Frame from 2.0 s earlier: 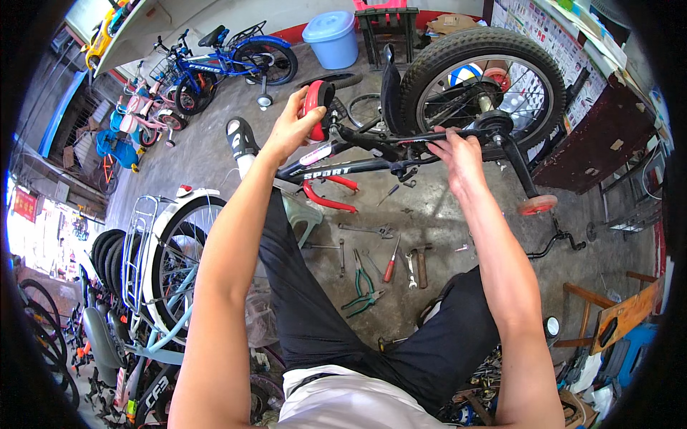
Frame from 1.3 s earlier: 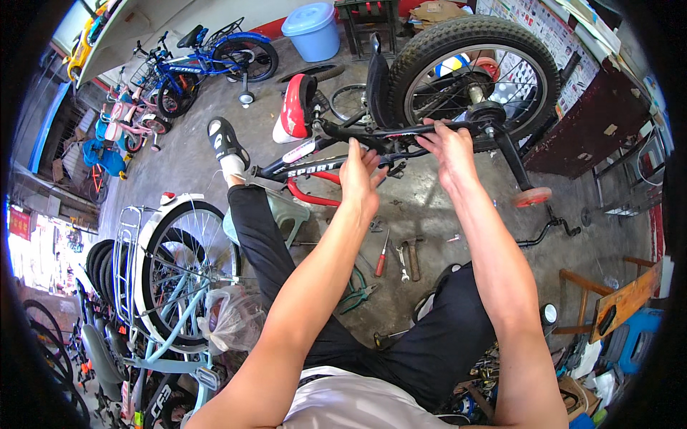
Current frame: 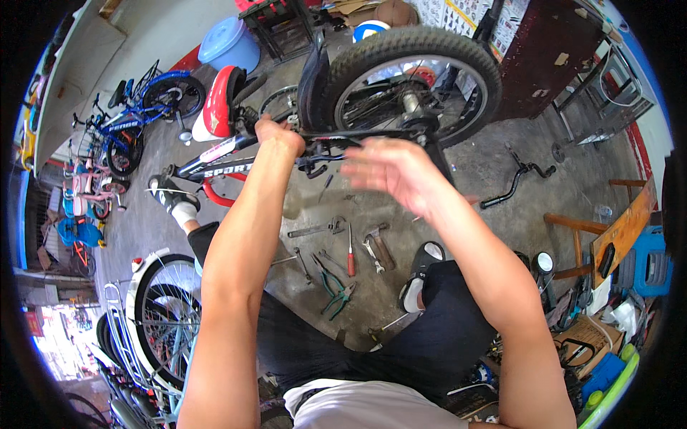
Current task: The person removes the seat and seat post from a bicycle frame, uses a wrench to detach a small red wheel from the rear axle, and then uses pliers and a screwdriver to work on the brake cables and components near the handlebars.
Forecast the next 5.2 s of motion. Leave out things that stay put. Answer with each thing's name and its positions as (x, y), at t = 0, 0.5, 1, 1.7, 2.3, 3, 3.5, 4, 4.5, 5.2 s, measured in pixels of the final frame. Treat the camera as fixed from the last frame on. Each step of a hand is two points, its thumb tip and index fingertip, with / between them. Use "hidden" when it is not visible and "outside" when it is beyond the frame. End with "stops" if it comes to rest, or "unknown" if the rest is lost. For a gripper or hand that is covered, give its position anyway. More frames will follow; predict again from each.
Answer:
black children's bicycle with training wheels: (327, 134) (313, 143) (305, 140) (341, 119) (361, 139) (345, 146) (341, 140) (357, 133) (356, 129) (354, 140)
red and white saddle with seat post: (220, 104) (248, 69) (270, 55) (301, 72) (324, 114) (312, 112) (334, 82) (357, 74) (360, 68) (362, 77)
left hand: (265, 114)/(279, 116) (281, 91)/(286, 97) (312, 85)/(307, 94) (332, 105)/(338, 57) (346, 129)/(355, 94) (331, 142)/(333, 115) (323, 127)/(333, 110) (343, 116)/(350, 103) (342, 114)/(348, 102) (341, 123)/(339, 106)
right hand: (368, 147)/(356, 149) (523, 96)/(475, 77) (445, 77)/(427, 79) (439, 77)/(428, 77) (478, 93)/(498, 91) (474, 72)/(489, 72) (477, 81)/(487, 84) (467, 94)/(481, 99) (417, 113)/(423, 85) (415, 110)/(410, 82)

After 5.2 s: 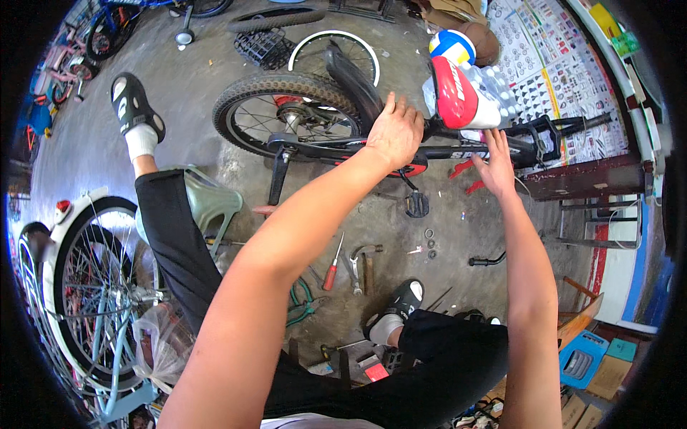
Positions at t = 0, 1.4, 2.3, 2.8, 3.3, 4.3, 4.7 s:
black children's bicycle with training wheels: (403, 150) (406, 202) (406, 228) (388, 236) (386, 243) (405, 234) (404, 232)
red and white saddle with seat post: (462, 97) (454, 207) (433, 292) (424, 301) (418, 305) (421, 302) (423, 301)
left hand: (410, 128)/(416, 108) (453, 206)/(440, 158) (425, 255)/(428, 241) (426, 269)/(417, 259) (413, 285)/(411, 265) (415, 278)/(424, 263) (421, 272)/(423, 262)
right hand: (477, 156)/(489, 127) (485, 196)/(481, 185) (443, 304)/(458, 269) (435, 314)/(450, 278) (429, 318)/(442, 285) (431, 315)/(446, 282) (434, 312)/(450, 274)

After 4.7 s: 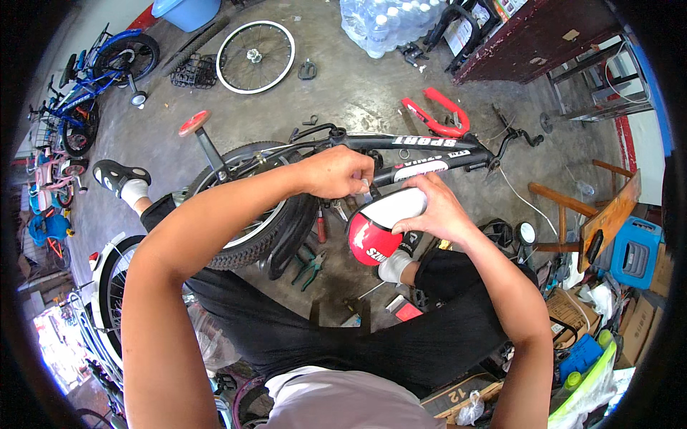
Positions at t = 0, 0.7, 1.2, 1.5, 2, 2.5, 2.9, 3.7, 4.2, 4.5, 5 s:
black children's bicycle with training wheels: (343, 163) (299, 141) (290, 136) (295, 136) (276, 127) (298, 113) (297, 114) (302, 110) stops
red and white saddle with seat post: (381, 223) (346, 140) (339, 136) (344, 134) (324, 103) (287, 52) (280, 54) (263, 13) (303, 32) (315, 32) (333, 34)
left hand: (362, 194)/(362, 183) (327, 103)/(323, 110) (315, 108)/(316, 101) (307, 109)/(309, 97) (291, 99)/(296, 113) (250, 37)/(254, 57) (237, 40)/(247, 58) (179, 9)/(202, 10) (276, 111)/(298, 112) (323, 100)/(353, 116) (322, 128)/(346, 120)
right hand: (397, 232)/(406, 186) (373, 125)/(379, 122) (355, 109)/(377, 103) (356, 108)/(378, 102) (362, 90)/(363, 97) (352, 31)/(329, 41) (351, 32)/(329, 42) (323, 59)/(330, 34) (348, 75)/(332, 99) (369, 88)/(341, 127) (343, 125)/(325, 146)

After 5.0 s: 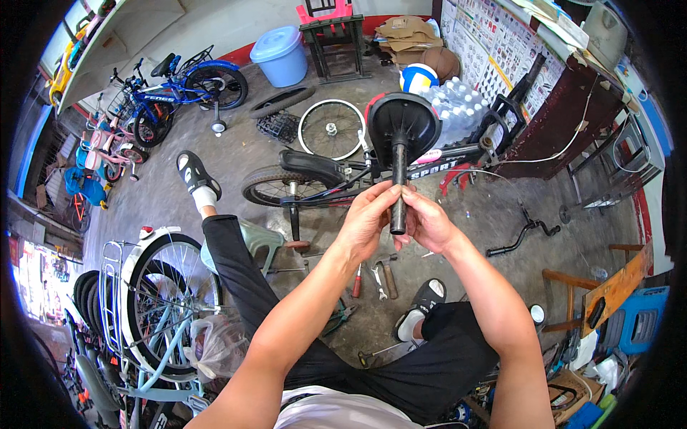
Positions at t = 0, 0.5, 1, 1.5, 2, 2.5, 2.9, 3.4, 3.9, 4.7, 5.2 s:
red and white saddle with seat post: (403, 129) (377, 129) (376, 133) (368, 125) (339, 190) (365, 79) (384, 140) stops
left hand: (395, 187)/(407, 188) (378, 186)/(396, 184) (376, 187)/(396, 186) (376, 182)/(396, 186) (339, 223)/(341, 231) (384, 105)/(374, 117) (367, 270)/(366, 267) (365, 309)/(367, 307) (363, 302)/(367, 300) (346, 154)/(342, 147) (367, 136)/(361, 142)
right hand: (406, 190)/(392, 201) (392, 190)/(377, 204) (390, 188)/(377, 207) (384, 193)/(371, 207) (410, 237)/(418, 226) (418, 227)/(423, 214) (420, 225)/(426, 211) (426, 214)/(432, 200) (407, 179)/(411, 170) (394, 176)/(401, 171) (390, 171)/(400, 166)

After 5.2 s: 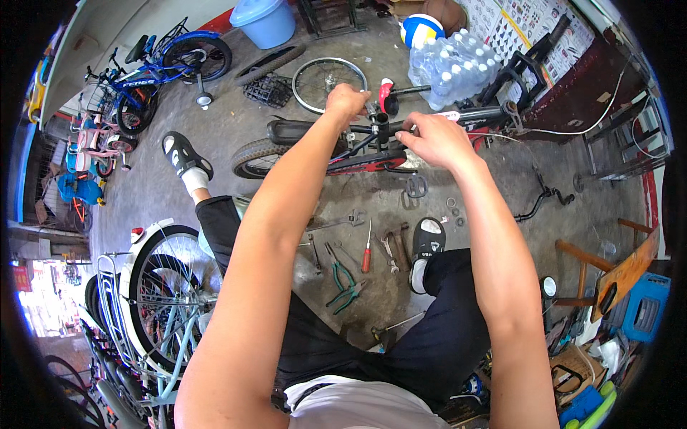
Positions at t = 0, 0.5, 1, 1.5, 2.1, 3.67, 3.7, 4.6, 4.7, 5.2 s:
left hand: (370, 94)/(363, 101) (311, 123)/(294, 108) (276, 120)/(257, 123) (272, 140)/(268, 137) (340, 228)/(328, 212) (352, 267)/(348, 268) (355, 265)/(350, 266) (338, 260)/(334, 263) (332, 262)/(328, 265) (349, 258)/(352, 254)
right hand: (402, 138)/(413, 131) (407, 135)/(417, 128) (411, 135)/(420, 127) (439, 130)/(446, 125) (416, 131)/(426, 128) (410, 138)/(420, 132) (409, 139)/(419, 132) (417, 143)/(425, 135) (419, 143)/(427, 136) (417, 146)/(423, 140)

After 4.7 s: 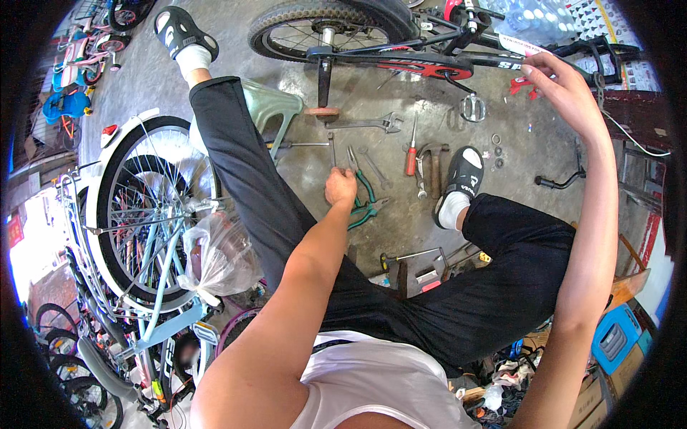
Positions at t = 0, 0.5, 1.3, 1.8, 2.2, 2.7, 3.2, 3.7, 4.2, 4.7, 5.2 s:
slim dark steel wrench: (375, 167) (375, 167) (294, 70) (310, 54) (307, 57) (308, 61) (322, 82) (306, 71) (311, 74) (338, 81) (320, 80)
left hand: (349, 171)/(344, 174) (372, 170)/(375, 166) (295, 95)/(296, 92) (300, 68)/(298, 69) (293, 66)/(291, 68) (296, 70)/(293, 67) (321, 90)/(313, 97) (298, 87)/(294, 87) (302, 85)/(300, 86) (336, 84)/(349, 82) (318, 96)/(321, 98)
right hand: (527, 68)/(529, 64) (524, 69)/(523, 66) (473, 19)/(491, 15) (480, 18)/(496, 14) (474, 21)/(485, 17) (463, 20)/(483, 22) (469, 23)/(486, 19) (460, 17)/(477, 15) stops

